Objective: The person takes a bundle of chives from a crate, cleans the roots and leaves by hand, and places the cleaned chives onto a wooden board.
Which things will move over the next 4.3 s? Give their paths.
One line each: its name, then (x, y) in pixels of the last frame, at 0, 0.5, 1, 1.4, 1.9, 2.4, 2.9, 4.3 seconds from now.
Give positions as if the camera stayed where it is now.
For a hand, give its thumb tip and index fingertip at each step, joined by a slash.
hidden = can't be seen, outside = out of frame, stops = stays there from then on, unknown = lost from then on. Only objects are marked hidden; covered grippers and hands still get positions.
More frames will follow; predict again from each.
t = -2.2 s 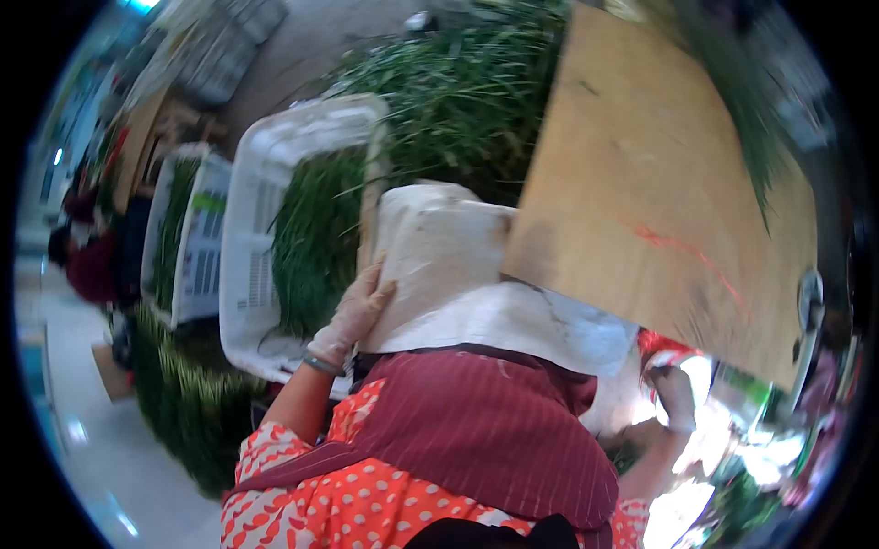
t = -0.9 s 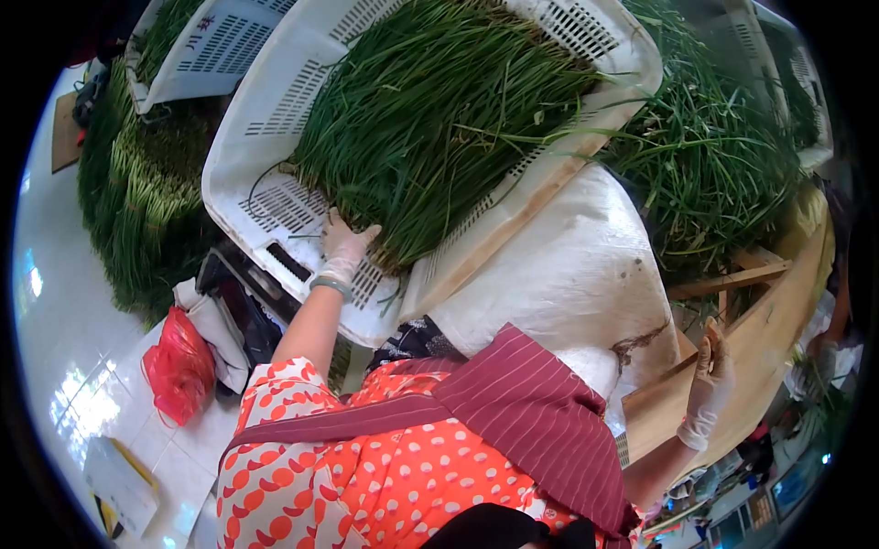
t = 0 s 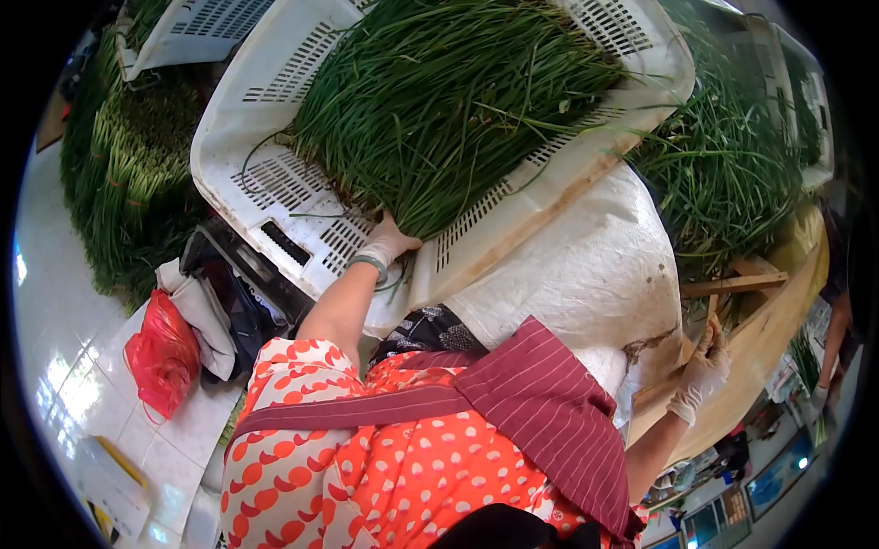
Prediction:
bundle of green chives: (446, 185) (450, 193) (449, 183) (443, 171) (428, 176) (450, 180) (455, 185) (454, 261)
left hand: (418, 242)/(386, 209) (424, 253)/(423, 236) (380, 210)/(385, 221) (373, 192)/(382, 206) (427, 233)/(415, 208) (392, 255)/(404, 218) (412, 198)/(421, 204) (388, 231)/(374, 204)
right hand: (708, 328)/(713, 320) (710, 331)/(714, 319) (677, 305)/(684, 281) (416, 199)/(414, 222) (442, 195)/(402, 205) (446, 204)/(434, 205) (462, 209)/(450, 208) (498, 324)/(468, 332)

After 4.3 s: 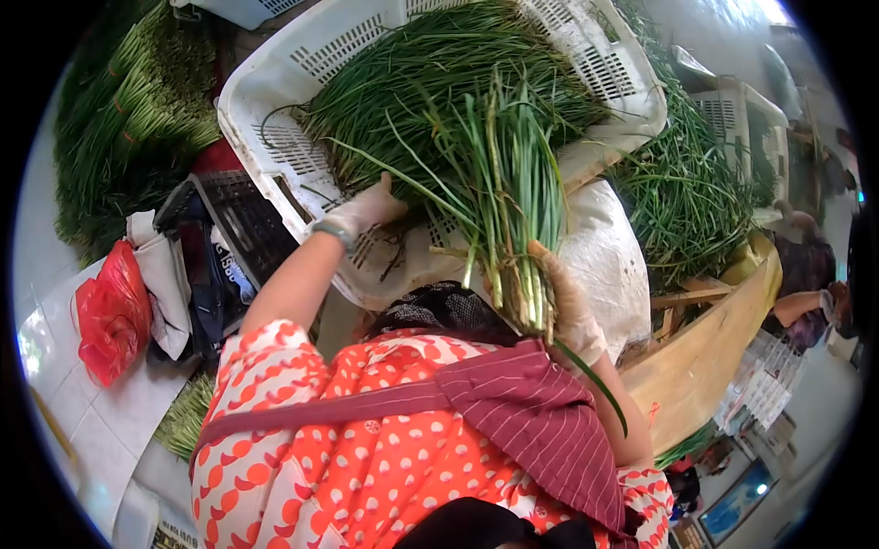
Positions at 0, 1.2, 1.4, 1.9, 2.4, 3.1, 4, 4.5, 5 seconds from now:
bundle of green chives: (511, 192) (708, 115) (811, 193) (754, 350) (726, 344) (726, 300) (767, 370) (776, 397) (774, 350)
left hand: (400, 207)/(388, 183) (589, 260)/(579, 150) (767, 262)/(745, 186) (737, 353)/(737, 335) (727, 337)/(716, 329) (748, 290)/(737, 289) (774, 396)/(775, 382) (786, 412)/(797, 408) (796, 376)/(803, 379)
right hand: (539, 250)/(516, 254) (577, 357)/(632, 195) (675, 322)/(750, 229) (726, 358)/(726, 342) (692, 396)/(688, 391) (747, 306)/(734, 288) (772, 366)/(786, 359) (791, 402)/(800, 392) (734, 335)/(764, 343)

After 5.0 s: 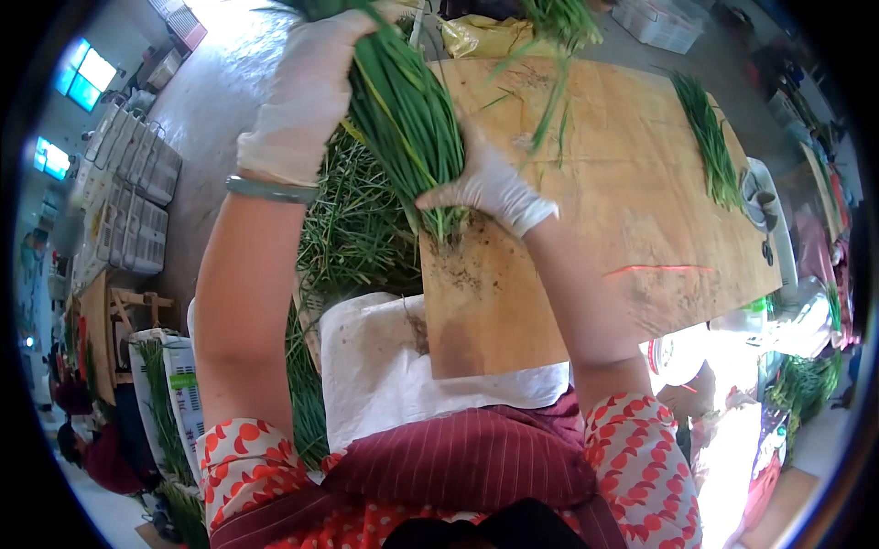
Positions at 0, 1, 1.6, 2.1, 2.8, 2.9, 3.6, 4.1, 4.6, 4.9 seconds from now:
bundle of green chives: (405, 117) (304, 187) (287, 205) (218, 214) (195, 273) (190, 283) (175, 301) (186, 305) (182, 331) (181, 332)
left hand: (405, 38)/(412, 6) (283, 167)/(288, 165) (254, 174)/(260, 173) (150, 227)/(158, 210) (99, 280)/(96, 263) (95, 292)/(95, 278) (79, 308)/(76, 294) (84, 311)/(79, 297) (90, 336)/(81, 322) (86, 331)/(78, 317)
right hand: (422, 201)/(451, 96) (399, 251)/(404, 195) (401, 245)/(400, 214) (265, 182)/(267, 177) (323, 311)/(319, 309) (394, 255)/(385, 250) (346, 246)/(334, 243) (256, 205)/(258, 214) (396, 176)/(383, 171) (245, 284)/(235, 259)

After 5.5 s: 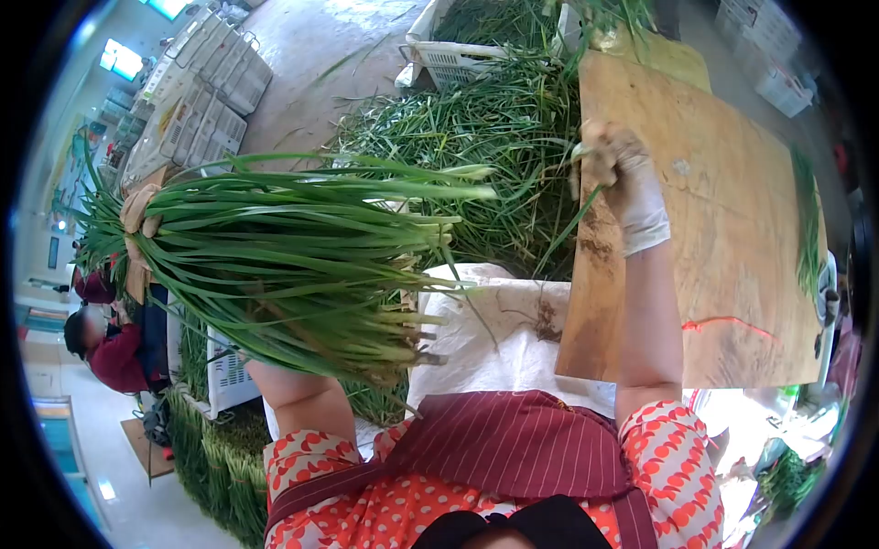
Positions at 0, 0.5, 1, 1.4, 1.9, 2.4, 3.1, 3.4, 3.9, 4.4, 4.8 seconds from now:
bundle of green chives: (282, 261) (280, 262) (289, 237) (307, 216) (306, 226) (283, 219) (288, 219) (276, 221) (281, 231) (281, 231) (279, 239)
left hand: (125, 239)/(117, 221) (131, 235)/(124, 220) (156, 220)/(154, 201) (180, 202)/(186, 175) (155, 228)/(153, 203) (149, 253)/(144, 220) (152, 246)/(149, 216) (152, 252)/(148, 229) (152, 246)/(148, 221) (155, 244)/(150, 219) (152, 255)/(150, 228)
right hand: (594, 147)/(576, 137) (426, 229)/(411, 211) (391, 255)/(384, 210) (446, 194)/(420, 178) (447, 260)/(417, 210) (595, 145)/(584, 147) (403, 160)/(387, 155) (551, 120)/(526, 128) (396, 182)/(383, 166) (413, 207)/(404, 196) (407, 182)/(394, 170)

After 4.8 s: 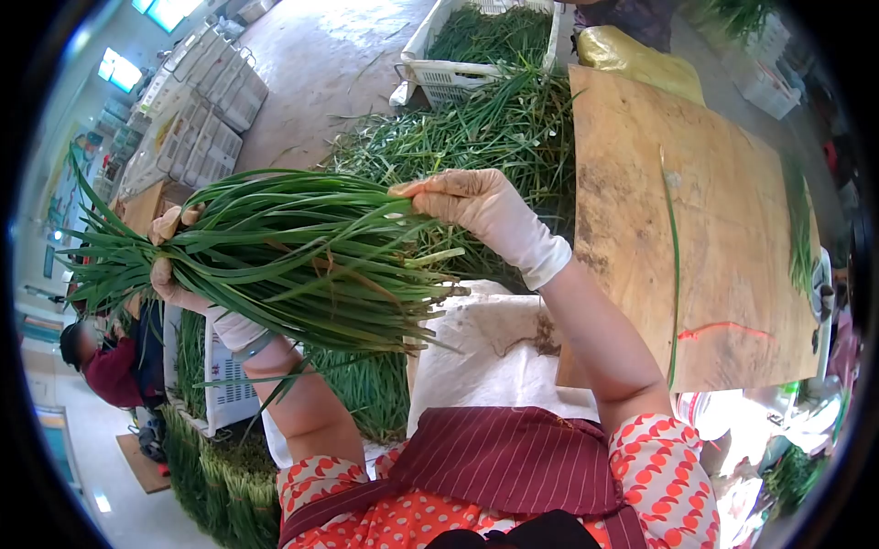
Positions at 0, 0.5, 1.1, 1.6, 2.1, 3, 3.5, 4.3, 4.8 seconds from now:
bundle of green chives: (291, 258) (292, 271) (272, 288) (267, 297) (266, 310) (271, 299) (279, 296) (273, 278) (278, 274)
single long chive leaf: (674, 254) (674, 254) (578, 185) hidden hidden hidden hidden hidden hidden
left hand: (161, 271)/(159, 243) (160, 283)/(159, 257) (158, 304)/(154, 275) (147, 325)/(139, 305) (152, 333)/(144, 316) (160, 307)/(156, 286) (165, 294)/(162, 270) (163, 283)/(162, 253) (167, 284)/(159, 259)
right hand: (420, 203)/(407, 191) (544, 159)/(530, 162) (594, 205)/(602, 201) (375, 255)/(350, 224) (462, 243)/(451, 198) (491, 152)/(479, 159) (384, 246)/(372, 233) (366, 270)/(351, 248) (410, 220)/(391, 222)

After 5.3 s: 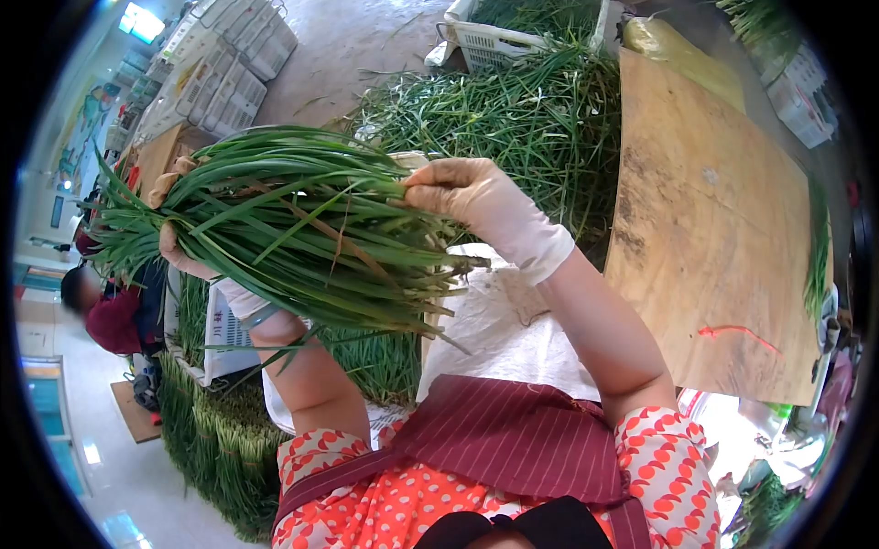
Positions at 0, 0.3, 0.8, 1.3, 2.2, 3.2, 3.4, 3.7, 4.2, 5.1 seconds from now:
bundle of green chives: (295, 222) (300, 221) (294, 204) (327, 176) (290, 212) (379, 98) (393, 118) (430, 115) (394, 118) (345, 154)
left hand: (170, 232)/(160, 202) (169, 235)/(162, 209) (164, 213)/(158, 189) (169, 172)/(174, 135) (61, 243)/(82, 166) (186, 93)/(205, 78) (202, 135)/(226, 115) (281, 170)/(247, 133) (235, 160)/(241, 144) (204, 202)/(216, 180)
right hand: (406, 206)/(404, 200) (484, 151)/(472, 148) (479, 210)/(464, 172) (486, 161)/(474, 159) (704, 174)/(693, 174) (553, 111)/(530, 102) (563, 129)/(544, 108) (576, 124)/(555, 111) (526, 151)/(524, 124) (508, 142)/(516, 106)

